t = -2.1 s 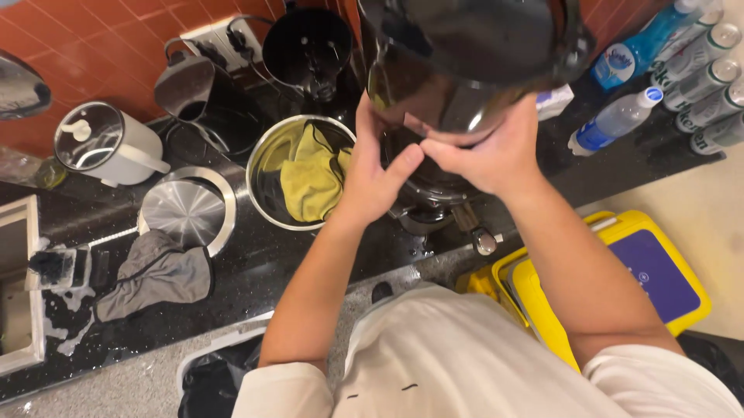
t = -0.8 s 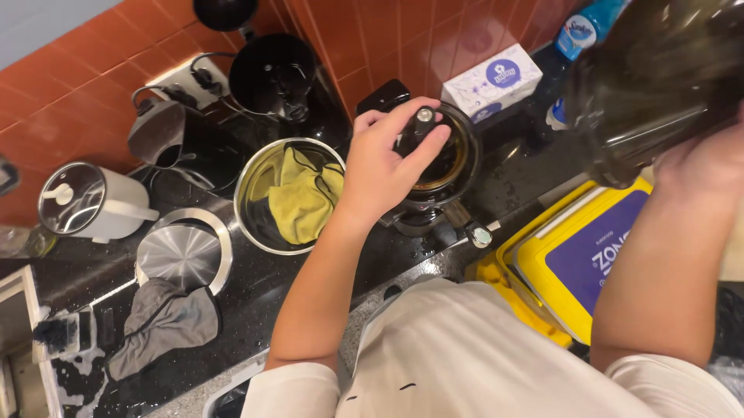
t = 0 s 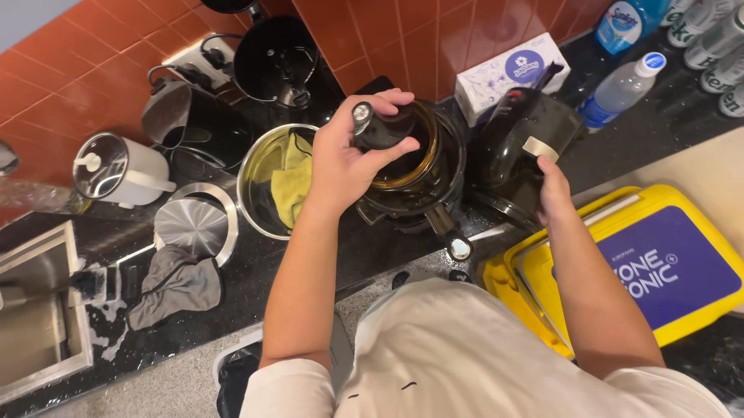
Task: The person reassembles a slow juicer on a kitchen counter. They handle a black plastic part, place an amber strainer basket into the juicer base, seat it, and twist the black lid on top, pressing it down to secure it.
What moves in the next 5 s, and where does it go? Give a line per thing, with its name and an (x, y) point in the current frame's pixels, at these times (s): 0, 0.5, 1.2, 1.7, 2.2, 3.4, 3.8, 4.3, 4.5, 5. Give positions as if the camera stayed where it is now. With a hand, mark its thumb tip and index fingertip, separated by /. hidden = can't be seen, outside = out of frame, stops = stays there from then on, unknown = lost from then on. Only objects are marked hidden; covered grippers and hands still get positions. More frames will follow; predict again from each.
dark translucent juicer lid with hopper: (523, 151) (510, 174) (556, 138) stops
black juicer auger with metal tip: (384, 125) (384, 121) (413, 143) (415, 145) (433, 184) (425, 195) (430, 194) (427, 186) (432, 189) (465, 174)
amber strainer basket with black frame: (405, 153) (402, 154) (411, 169) (412, 194) (428, 188) stops
left hand: (419, 149)/(394, 117) (414, 142)/(389, 110) (436, 173)/(419, 127) (428, 168)/(410, 126) (437, 201)/(443, 150) (412, 244)/(430, 157) (432, 247)/(432, 157) (450, 250)/(407, 150) (437, 248)/(420, 143) (449, 249)/(444, 130)
right hand: (544, 159)/(534, 154) (530, 162)/(520, 190) (549, 145)/(550, 132) (388, 156)/(404, 116) (401, 189)/(421, 165) (444, 183)/(463, 180) (445, 205)/(450, 176) (452, 213)/(465, 179) (438, 214)/(460, 174) (458, 212)/(498, 139)

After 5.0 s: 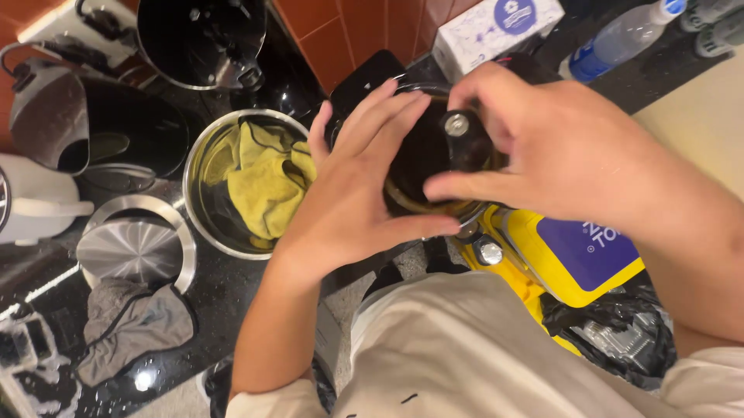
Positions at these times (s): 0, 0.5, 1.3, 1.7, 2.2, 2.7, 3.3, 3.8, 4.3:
black juicer auger with metal tip: (451, 145) (450, 160) (444, 141) (448, 145) (458, 120) (416, 151) (438, 191) (570, 58) (743, 98)
amber strainer basket with black frame: (432, 160) (452, 167) (454, 164) (452, 166) (450, 168) (422, 239) (466, 280) (450, 273) (396, 258)
left hand: (457, 234)/(419, 102) (444, 241)/(427, 108) (439, 236)/(433, 104) (439, 234)/(436, 112) (456, 238)/(410, 111) (431, 261)/(385, 169) (431, 268)/(417, 172) (369, 232)/(419, 230) (329, 258)/(360, 240)
right hand: (454, 189)/(479, 97) (474, 224)/(476, 99) (461, 221)/(473, 97) (462, 224)/(464, 97) (485, 235)/(466, 86) (390, 181)/(382, 154) (406, 190)/(413, 179) outside outside

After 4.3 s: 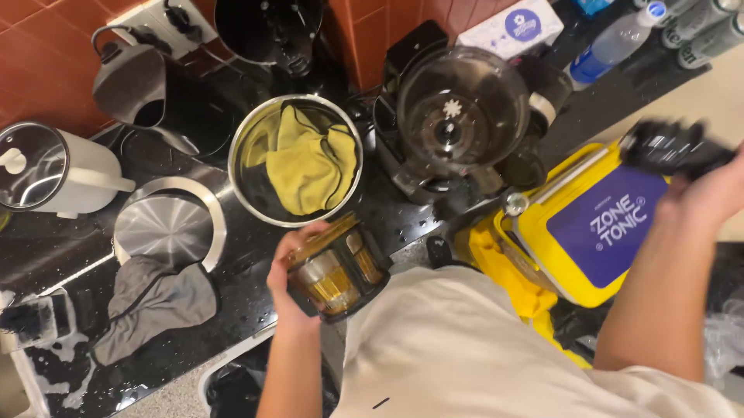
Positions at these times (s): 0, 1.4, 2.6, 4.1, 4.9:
black juicer auger with metal tip: (674, 149) (606, 98) stops
amber strainer basket with black frame: (337, 269) (422, 156) (444, 154) (483, 202) (433, 145)
left hand: (271, 264)/(307, 252) (416, 210)/(371, 202) (393, 191)/(360, 125) (488, 271)/(447, 127) (429, 184)/(407, 69)
right hand: (740, 148)/(718, 145) (549, 209)/(566, 81) (522, 178)/(499, 89) (540, 177)/(483, 132) (501, 103)/(446, 107)

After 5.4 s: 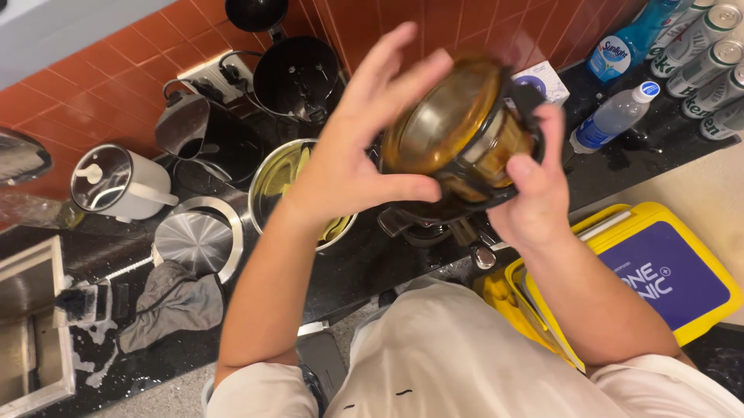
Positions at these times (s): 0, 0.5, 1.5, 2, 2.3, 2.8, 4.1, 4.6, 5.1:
amber strainer basket with black frame: (463, 134) (451, 141) (437, 168) (439, 180) (435, 186) (442, 191) stops
left hand: (435, 215)/(427, 70) (417, 193)/(403, 139) (418, 210)/(409, 195) (431, 233)/(406, 208) (434, 240)/(422, 154) (443, 244)/(426, 143) (439, 255)/(413, 141) (435, 254)/(406, 137) (432, 268)/(416, 146)
right hand: (516, 163)/(522, 112) (450, 194)/(527, 108) (470, 216)/(475, 192) (468, 231)/(488, 199) (454, 243)/(461, 192) (419, 242)/(410, 114) (470, 239)/(419, 148) (455, 239)/(423, 147) (434, 238)/(449, 141)

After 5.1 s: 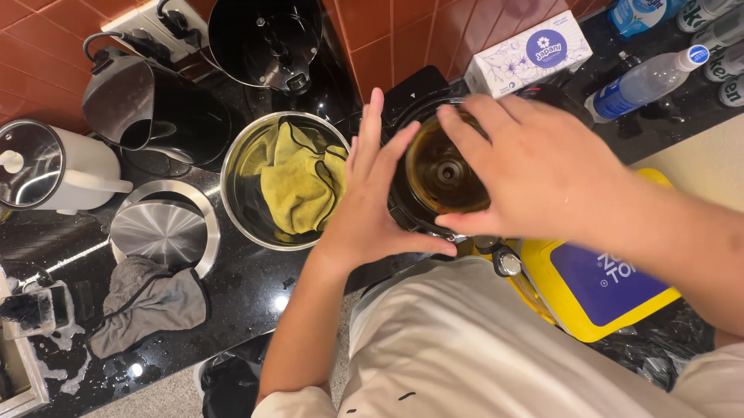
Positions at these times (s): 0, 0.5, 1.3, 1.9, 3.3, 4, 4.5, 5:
black juicer auger with metal tip: (659, 107) (659, 107) (659, 107) (659, 107) (659, 107) (659, 107) (685, 38) outside
amber strainer basket with black frame: (450, 166) (447, 168) (456, 172) (445, 172) (471, 170) (499, 150) (490, 146) (489, 140)
left hand: (451, 252)/(412, 123) (442, 258)/(421, 125) (428, 227)/(406, 167) (432, 210)/(404, 169) (472, 211)/(451, 138) (550, 190)/(511, 81) (543, 186)/(500, 90) (534, 168)/(490, 82)
right hand: (449, 221)/(450, 110) (425, 209)/(469, 117) (474, 217)/(434, 124) (449, 228)/(426, 123) (537, 163)/(525, 134) (637, 118)/(700, 78) (663, 72)/(669, 67) outside

